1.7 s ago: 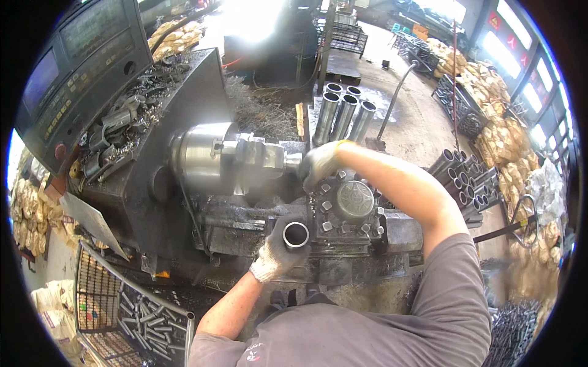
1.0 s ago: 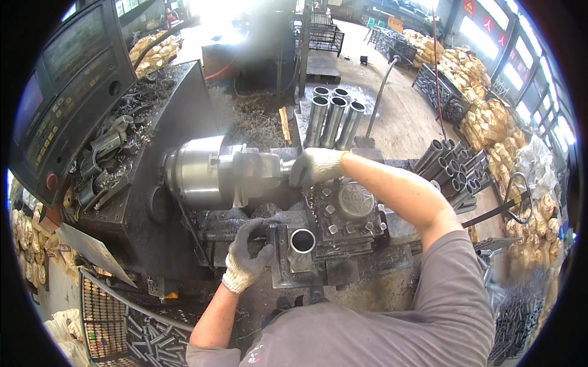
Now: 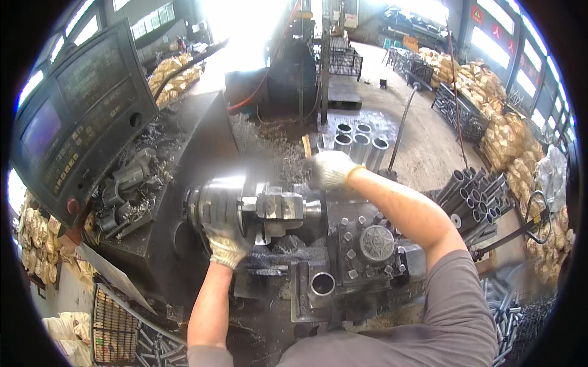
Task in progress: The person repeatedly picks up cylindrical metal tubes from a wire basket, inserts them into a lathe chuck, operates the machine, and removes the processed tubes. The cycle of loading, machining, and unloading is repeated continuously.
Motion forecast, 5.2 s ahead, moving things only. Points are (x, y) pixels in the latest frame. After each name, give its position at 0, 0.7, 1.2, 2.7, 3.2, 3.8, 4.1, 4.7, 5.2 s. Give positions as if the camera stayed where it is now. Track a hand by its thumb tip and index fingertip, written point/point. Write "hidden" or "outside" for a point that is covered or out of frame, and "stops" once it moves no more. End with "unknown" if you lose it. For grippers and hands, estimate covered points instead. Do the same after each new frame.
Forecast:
steel tube: (321, 288) (321, 288) (321, 288) (268, 309) (317, 237) (313, 208) stops
steel tube: (312, 209) (335, 195) (300, 323) (376, 305) stops
split metal clamping sleeve: (287, 204) (339, 193) (304, 317) (296, 301) (304, 231) (292, 206) (292, 206) hidden hidden
left hand: (249, 223)/(230, 192) (255, 219)/(236, 192) (306, 307)/(309, 302) (233, 286)/(267, 281) (309, 257)/(304, 248) (185, 325)/(196, 324) (171, 324)/(185, 329) (133, 285)/(118, 275) (117, 212)/(101, 197)
right hand: (311, 183)/(308, 170) (362, 204)/(365, 187) (306, 336)/(310, 316) (299, 309)/(304, 297) (321, 253)/(312, 206) (326, 224)/(322, 206) (327, 220)/(329, 212) (426, 241)/(426, 228) (425, 306)/(426, 297)

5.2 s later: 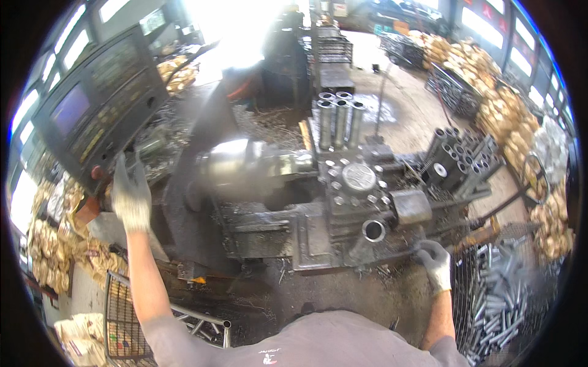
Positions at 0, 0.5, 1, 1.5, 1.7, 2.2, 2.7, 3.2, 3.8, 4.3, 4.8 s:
steel tube: (369, 239) (366, 242) outside hidden hidden hidden hidden hidden hidden hidden hidden
left hand: (139, 169)/(125, 158) (299, 341)/(294, 337) outside outside outside unknown
right hand: (421, 252)/(421, 244) (362, 254)/(367, 233) outside unknown

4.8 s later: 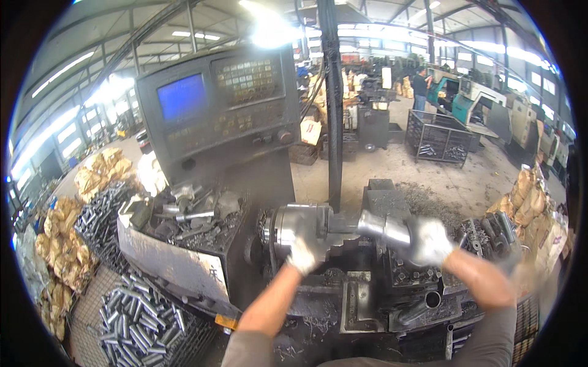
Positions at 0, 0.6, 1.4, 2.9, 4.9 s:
steel tube: (421, 306) (421, 306) (342, 337) (365, 237) hidden
steel tube: (386, 229) (370, 320) hidden hidden hidden
split metal clamping sleeve: (390, 230) (359, 325) (366, 315) (346, 236) hidden
left hand: (338, 243)/(328, 219) (343, 312)/(352, 314) (337, 316)/(352, 322) (213, 334)/(226, 337) unknown
right hand: (397, 254)/(407, 231) (372, 352)/(374, 344) (362, 336)/(361, 315) (377, 249)/(376, 236) outside

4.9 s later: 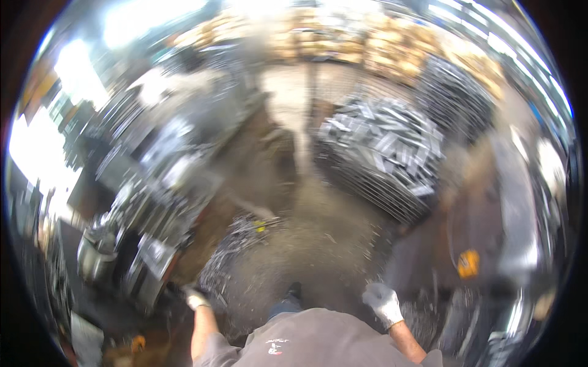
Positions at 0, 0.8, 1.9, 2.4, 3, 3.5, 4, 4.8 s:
steel tube: hidden hidden hidden hidden hidden (120, 221) (120, 221) (132, 221)
steel tube: hidden hidden (393, 141) (319, 157) (242, 297) (137, 263) (139, 243) (139, 243)
steel tube: hidden hidden hidden (407, 123) (340, 164) (184, 226) (157, 220) (157, 220)
left hand: (183, 279)/(192, 278) (172, 304)/(169, 307) (345, 155)/(350, 168) (316, 163)/(317, 169) (238, 290)/(234, 299) (156, 264)/(147, 262) (125, 257)/(111, 248) (103, 247)/(89, 245)
right hand: (364, 292)/(369, 284) (290, 227)/(292, 222) (387, 143)/(391, 144) (403, 124)/(404, 122) (337, 165)/(336, 167) (182, 238)/(175, 226) (132, 207)/(126, 206) (134, 224)/(128, 219)

